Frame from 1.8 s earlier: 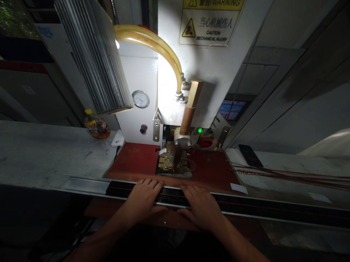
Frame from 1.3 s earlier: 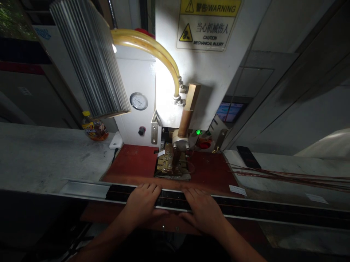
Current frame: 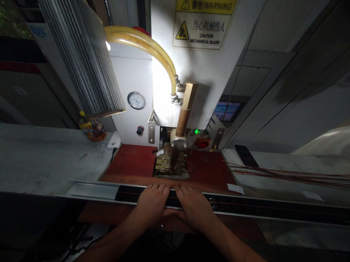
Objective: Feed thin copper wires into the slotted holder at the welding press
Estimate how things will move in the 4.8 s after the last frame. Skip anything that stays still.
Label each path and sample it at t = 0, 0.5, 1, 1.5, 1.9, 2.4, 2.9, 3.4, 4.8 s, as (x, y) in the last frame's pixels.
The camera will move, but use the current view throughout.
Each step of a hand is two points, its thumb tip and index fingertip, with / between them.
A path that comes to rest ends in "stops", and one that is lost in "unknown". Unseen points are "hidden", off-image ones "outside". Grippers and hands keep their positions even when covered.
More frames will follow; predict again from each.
long aluminium channel with black slotted holder: (226, 205) (228, 205) (229, 205) (229, 205) (231, 204) (232, 204) (234, 204) (237, 205) (242, 205)
left hand: (180, 211)/(169, 189) (165, 210)/(164, 187) (166, 208)/(159, 192) (167, 208)/(159, 192) (174, 211)/(165, 191) (183, 213)/(172, 191) (189, 210)/(176, 189) (189, 213)/(183, 185) (162, 207)/(170, 191)
right hand: (170, 209)/(174, 188) (172, 214)/(175, 190) (177, 214)/(179, 191) (178, 213)/(179, 191) (177, 213)/(176, 188) (175, 213)/(176, 187) (178, 207)/(183, 188) (184, 210)/(185, 188) (193, 209)/(196, 191)

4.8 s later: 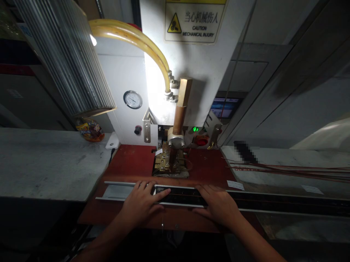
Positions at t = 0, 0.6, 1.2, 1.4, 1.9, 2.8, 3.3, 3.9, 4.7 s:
left hand: (162, 206)/(170, 189) (168, 202)/(175, 187) (168, 202)/(174, 187) (168, 202)/(174, 186) (168, 203)/(173, 182) (159, 206)/(156, 181) (160, 203)/(157, 181) (162, 194)/(158, 178) (162, 196)/(158, 179)
right hand: (194, 207)/(196, 189) (198, 204)/(200, 185) (197, 204)/(201, 186) (197, 204)/(201, 185) (197, 203)/(200, 185) (179, 208)/(191, 190) (179, 202)/(191, 191) (182, 204)/(188, 179) (187, 195)/(190, 178)

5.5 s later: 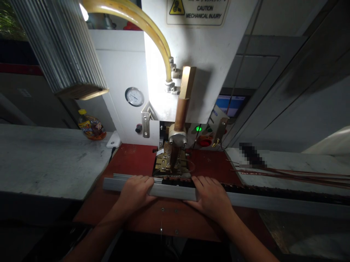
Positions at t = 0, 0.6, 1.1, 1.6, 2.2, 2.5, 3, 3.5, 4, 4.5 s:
long aluminium channel with black slotted holder: (245, 197) (248, 198) (247, 194) (249, 192) (248, 190) (250, 190) (250, 190) (254, 192) stops
thin hanging copper wire: (229, 106) (229, 106) (229, 106) (229, 106) (229, 106) (229, 106) (229, 106) (229, 106) (228, 106) (236, 106)
left hand: (157, 193)/(150, 189) (161, 194)/(156, 189) (164, 193)/(156, 186) (168, 191)/(158, 181) (168, 190)/(159, 179) (168, 190)/(159, 179) (168, 190)/(158, 179) (168, 190)/(158, 178) (168, 190)/(158, 179) (170, 194)/(159, 178)
right hand: (185, 198)/(192, 179) (191, 198)/(198, 179) (191, 197)/(197, 178) (191, 194)/(197, 178) (191, 192)/(196, 177) (191, 192)/(196, 177) (191, 192)/(197, 178) (192, 191)/(196, 176) (189, 160)/(190, 157) (198, 159)/(195, 163)

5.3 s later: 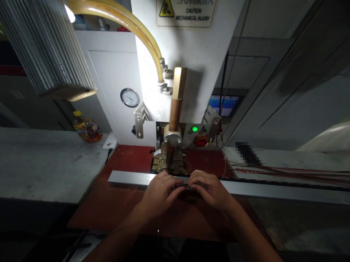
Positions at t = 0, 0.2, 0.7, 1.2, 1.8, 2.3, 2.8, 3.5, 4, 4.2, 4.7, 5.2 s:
long aluminium channel with black slotted holder: (245, 188) (245, 188) (244, 188) (244, 188) (242, 187) (237, 186) stops
thin hanging copper wire: (221, 109) (221, 110) (222, 109) (228, 110) (223, 110) stops
left hand: (183, 188)/(183, 186) (182, 186)/(182, 190) (179, 181)/(182, 179) (178, 180)/(181, 176) (157, 177)/(150, 167) (161, 190)/(150, 181) stops
right hand: (193, 184)/(191, 191) (191, 184)/(189, 186) (184, 179)/(185, 194) (182, 178)/(182, 185) (188, 168)/(187, 174) (183, 166)/(183, 172) stops

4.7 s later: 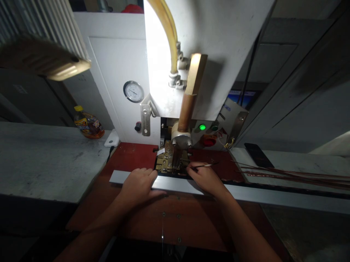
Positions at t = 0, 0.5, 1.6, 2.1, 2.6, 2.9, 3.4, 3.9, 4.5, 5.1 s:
long aluminium channel with black slotted holder: (250, 194) (252, 194) (253, 195) (260, 198) (261, 198) (262, 198) (261, 197) (261, 200) (261, 213) (260, 212)
thin hanging copper wire: (242, 103) (243, 103) (247, 103) (251, 104) (238, 102) stops
left hand: (166, 193)/(153, 182) (167, 194)/(153, 182) (166, 193)/(153, 183) (166, 193)/(153, 182) (166, 192)/(153, 182) (166, 192)/(153, 182) (165, 190)/(152, 183) (166, 198)/(152, 187) (163, 207)/(149, 203) (160, 207)/(149, 204)
right hand: (188, 167)/(190, 176) (188, 168)/(190, 176) (191, 167)/(191, 172) (205, 152)/(205, 157) (201, 155)/(205, 162) (202, 157)/(206, 163) (193, 177)/(201, 182) (192, 186)/(201, 186) (192, 204)/(205, 194) (192, 212)/(201, 189)

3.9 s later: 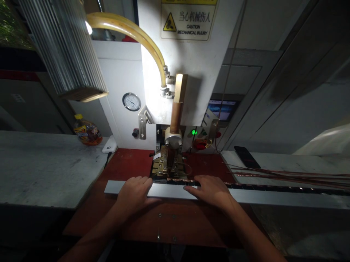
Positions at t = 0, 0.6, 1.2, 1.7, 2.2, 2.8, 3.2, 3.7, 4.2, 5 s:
long aluminium channel with black slotted holder: (244, 195) (245, 206) (244, 206) (244, 206) (241, 205) (238, 206) (237, 207) (232, 205) (231, 204) (227, 204)
left hand: (161, 199)/(148, 190) (158, 208)/(145, 205) (156, 208)/(146, 206) (167, 214)/(160, 187) (186, 221)/(176, 181) (171, 216)/(166, 191) (162, 217)/(161, 191) (158, 215)/(157, 188) (159, 214)/(160, 186) (163, 210)/(165, 188)
right hand: (185, 186)/(195, 186) (186, 203)/(198, 194) (186, 211)/(194, 189) (181, 209)/(192, 194) (169, 207)/(181, 192) (170, 211)/(174, 190) (179, 215)/(183, 190) (176, 213)/(184, 194) (174, 212)/(183, 194) (156, 211)/(168, 191)

